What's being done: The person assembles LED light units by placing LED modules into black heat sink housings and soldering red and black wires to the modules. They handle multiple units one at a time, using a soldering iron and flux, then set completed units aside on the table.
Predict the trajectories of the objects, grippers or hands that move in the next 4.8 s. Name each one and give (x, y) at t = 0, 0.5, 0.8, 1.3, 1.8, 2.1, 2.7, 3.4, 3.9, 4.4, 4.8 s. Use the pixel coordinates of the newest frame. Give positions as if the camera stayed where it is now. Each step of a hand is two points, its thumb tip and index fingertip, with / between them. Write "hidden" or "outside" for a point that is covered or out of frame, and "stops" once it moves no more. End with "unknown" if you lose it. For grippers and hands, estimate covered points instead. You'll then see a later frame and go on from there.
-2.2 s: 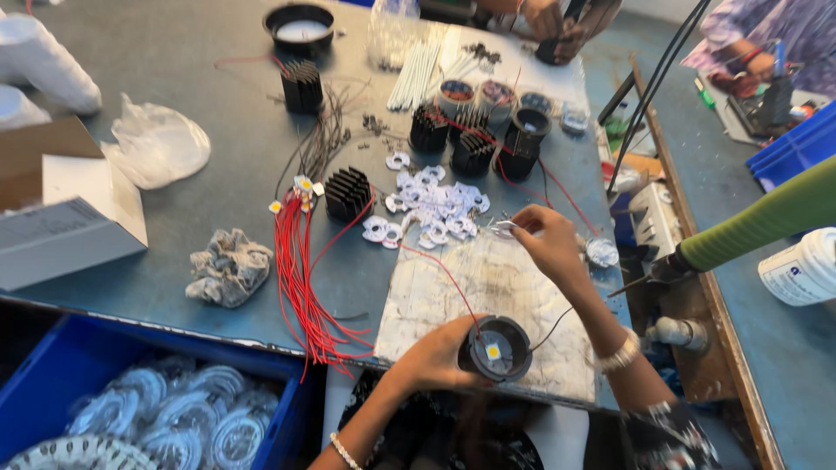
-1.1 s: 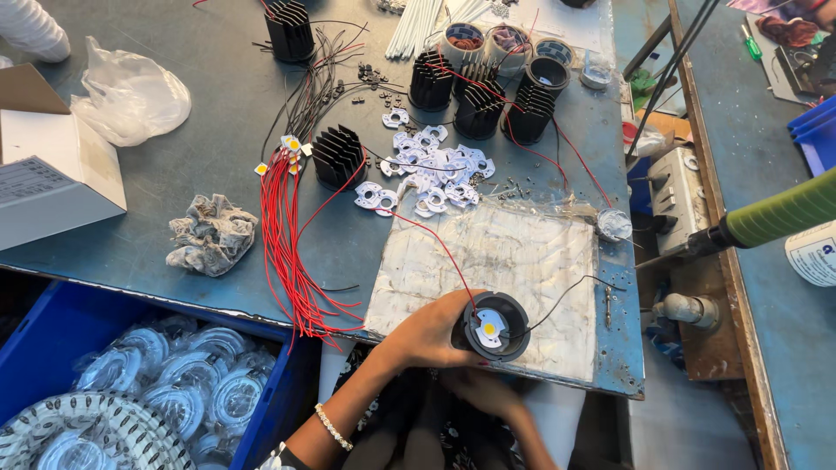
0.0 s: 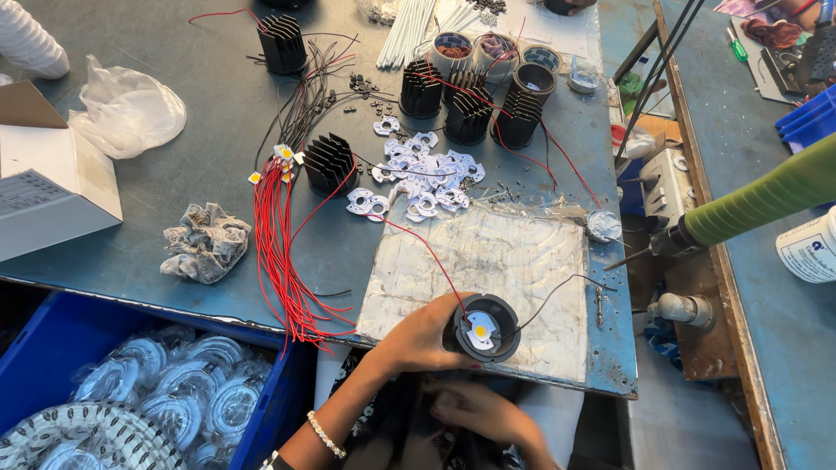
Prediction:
black heat sink housing: (485, 329) (482, 341) (487, 345) (492, 351) (492, 352) (493, 353) (489, 350) (489, 333) (489, 335) (492, 330) (470, 336)
white plastic LED holder: (479, 330) (478, 342) (481, 349) (481, 354) (482, 356) (483, 355) (481, 351) (482, 339) (481, 335) (485, 334) (467, 340)
red lead wire: (431, 251) (410, 267) (397, 256) (402, 258) (403, 256) (404, 257) (397, 262) (378, 273) stops
black lead wire: (562, 283) (555, 280) (555, 286) (557, 287) (556, 286) (555, 288) (550, 282) (497, 250) (503, 251) (502, 257) (484, 256)
left hand: (474, 368)/(478, 296) (451, 384)/(448, 351) (472, 355)/(489, 335) (477, 338)/(475, 334) (475, 343)/(481, 336) (473, 343)/(481, 336) (470, 340)/(483, 327) (475, 336)/(483, 315) (476, 326)/(483, 314) (475, 321)/(482, 311) (457, 328)/(466, 322)
right hand: (438, 427)/(421, 409) (468, 374)/(491, 320) (465, 375)/(496, 319) (463, 373)/(500, 319) (461, 373)/(498, 319) (461, 372)/(499, 320) (470, 377)/(497, 319) (480, 363)/(478, 297) (510, 351)/(483, 298) (498, 206)/(501, 200) (488, 207)/(491, 203)

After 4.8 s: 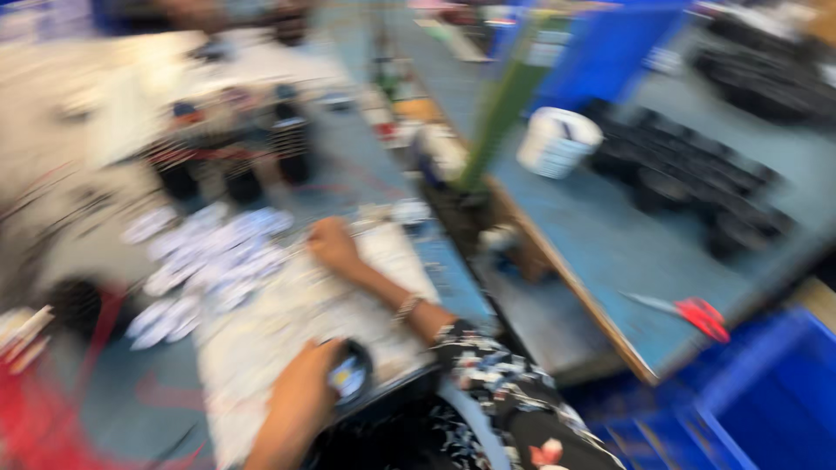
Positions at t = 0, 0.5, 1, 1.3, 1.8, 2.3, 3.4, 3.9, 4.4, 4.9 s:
black heat sink housing: (347, 373) (344, 378) (346, 368) (343, 370) (337, 368) (340, 372) (328, 376) (321, 378) stops
white plastic LED holder: (346, 379) (341, 381) (343, 370) (339, 371) (335, 373) (337, 374) (316, 390) (309, 396) (314, 394) (320, 393)
green electric screwdriver: (507, 104) (507, 104) (507, 104) (507, 104) (507, 104) (484, 109) (450, 251) (444, 252) (442, 255) (431, 262)
red lead wire: (177, 405) (187, 401) (196, 397) (193, 398) (190, 400) (188, 401) (156, 409) (149, 401) (152, 393) (151, 391)
left hand: (331, 375)/(338, 362) (320, 403)/(323, 368) (334, 391)/(334, 356) (332, 391)/(332, 358) (317, 397)/(320, 362) (330, 390)/(331, 355) (342, 365)/(349, 347) stops
right hand: (310, 241)/(312, 236) (325, 242)/(329, 238) (398, 266)/(400, 264) (406, 251)/(408, 249) (416, 251)/(426, 244) (475, 205)/(459, 173) (516, 281)/(408, 289) (517, 276)/(407, 290) (511, 279)/(409, 293) (487, 301)/(397, 295)

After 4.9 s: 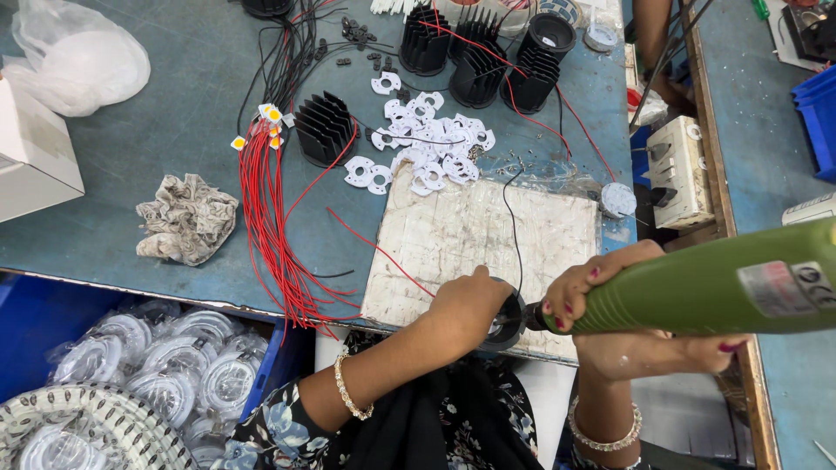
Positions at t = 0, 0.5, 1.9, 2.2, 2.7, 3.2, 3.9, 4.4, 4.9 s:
green electric screwdriver: (705, 287) (740, 255) (810, 319) (804, 327) (794, 313) (785, 314) (778, 307) (780, 293) (660, 197)
red lead wire: (379, 249) (389, 261) (457, 310) (457, 310) (457, 310) (457, 310) (412, 255) (416, 262) (425, 267)
black lead wire: (515, 230) (520, 234) (537, 249) (537, 249) (537, 249) (537, 249) (525, 236) (532, 240) (529, 219)
left hand: (485, 311)/(497, 302) (480, 313)/(498, 301) (537, 185)/(533, 180) (520, 343)/(524, 331) (517, 359)/(525, 328) (525, 372)/(539, 333) (480, 305)/(488, 301) (486, 301)/(505, 289) (486, 355)/(453, 268)
right hand: (751, 367)/(604, 289) (834, 345)/(654, 281) outside/(741, 341) outside/(791, 348) outside/(790, 339) outside/(768, 344) outside/(734, 339) outside/(735, 321) (750, 268)/(595, 230)

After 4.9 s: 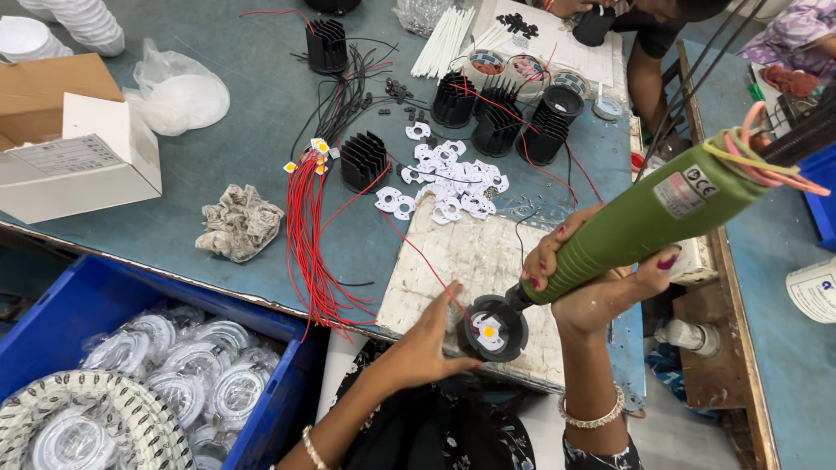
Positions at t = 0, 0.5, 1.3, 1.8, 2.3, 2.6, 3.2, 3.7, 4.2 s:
black heat sink housing: (492, 330) (488, 329) (483, 322) (482, 323) (483, 324) (483, 323) (483, 321) (486, 339) (492, 313)
white plastic LED holder: (489, 332) (483, 330) (478, 319) (473, 322) (474, 323) (474, 320) (475, 319) (482, 330) (492, 317)
green electric screwdriver: (634, 225) (596, 210) (554, 173) (609, 234) (624, 262) (616, 265) (619, 251) (793, 308) outside
red lead wire: (422, 256) (410, 248) (408, 228) (398, 247) (393, 251) (394, 245) (396, 247) (396, 307) hidden
black lead wire: (520, 238) (512, 236) (507, 229) (502, 247) (501, 248) (501, 244) (505, 246) (545, 286) hidden
left hand: (476, 365)/(453, 282) (475, 366)/(480, 301) (479, 362)/(483, 298) (483, 360)/(477, 299) (488, 360)/(473, 305) (483, 359)/(472, 304) (487, 357)/(481, 304) (484, 373)/(493, 302) (477, 345)/(468, 266)
right hand: (685, 268)/(569, 241) (663, 270)/(550, 245) (621, 272)/(526, 249) (713, 322)/(587, 286) (729, 362)/(602, 306) (734, 346)/(595, 298) (700, 332)/(575, 293) outside/(799, 319) (513, 324)/(522, 298)

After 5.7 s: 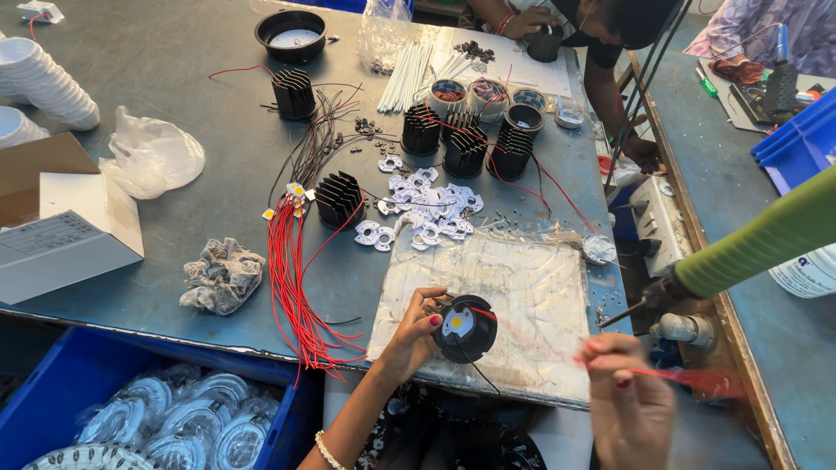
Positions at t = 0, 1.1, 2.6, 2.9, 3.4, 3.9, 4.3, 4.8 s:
black heat sink housing: (464, 329) (465, 329) (479, 379) (482, 385) (473, 358) (463, 358) (467, 356) (470, 363)
white plastic LED holder: (457, 322) hidden (477, 373) (482, 381) (468, 352) (458, 351) (461, 349) (466, 356)
red lead wire: (529, 334) hidden (415, 296) (415, 291) (412, 285) (399, 283) (402, 288) (408, 288)
black lead wire: (486, 379) hidden hidden hidden hidden (542, 387) (507, 413) (485, 384)
left hand: (434, 317)/(443, 290) (463, 354)/(463, 295) (356, 212)/(352, 200) (371, 209)/(367, 198) (454, 351)/(454, 313) (442, 351)/(444, 312) (441, 342)/(447, 314) (449, 357)/(455, 317)
right hand: (621, 376)/(595, 369) (479, 334)/(481, 347) (507, 385)/(494, 364) (513, 389)/(497, 370) (503, 363)/(505, 338) (594, 399)/(585, 395) (584, 422)/(600, 458) (516, 400)/(545, 437)

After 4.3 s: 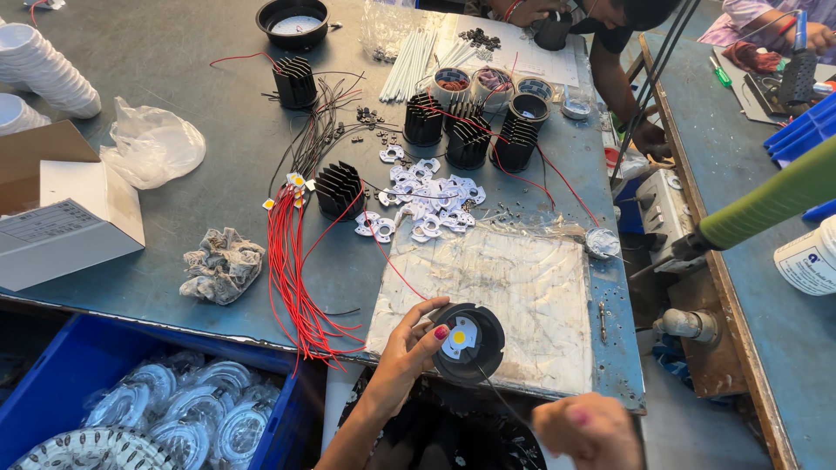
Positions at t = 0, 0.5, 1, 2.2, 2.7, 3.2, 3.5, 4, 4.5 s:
black heat sink housing: (466, 343) (469, 350) (472, 354) (493, 395) (468, 373) (462, 367) stops
white plastic LED holder: (460, 337) (465, 344) (467, 346) (493, 399) (470, 364) (464, 356) stops
red lead wire: (401, 275) (407, 275) (401, 272) (411, 281) (397, 287) (393, 277) (404, 274) (426, 277) (428, 281)
black lead wire: (506, 399) (484, 371) (486, 423) (503, 462) (494, 327) (534, 321) (541, 332) (567, 331) (561, 312)
left hand: (440, 330)/(446, 301) (448, 344)/(454, 305) (455, 352)/(453, 307) (473, 406)/(500, 350) (438, 348)/(472, 322) (453, 372)/(463, 312) (466, 387)/(458, 311) (464, 374)/(462, 315) (464, 360)/(466, 319)
right hand: (582, 410)/(597, 445) (514, 388)/(543, 424) (515, 368)/(539, 411) (490, 319)/(480, 322) (537, 299)/(520, 294) (503, 317)/(498, 308) (493, 311)/(488, 304) (508, 309)/(509, 304) (516, 305)/(519, 300)

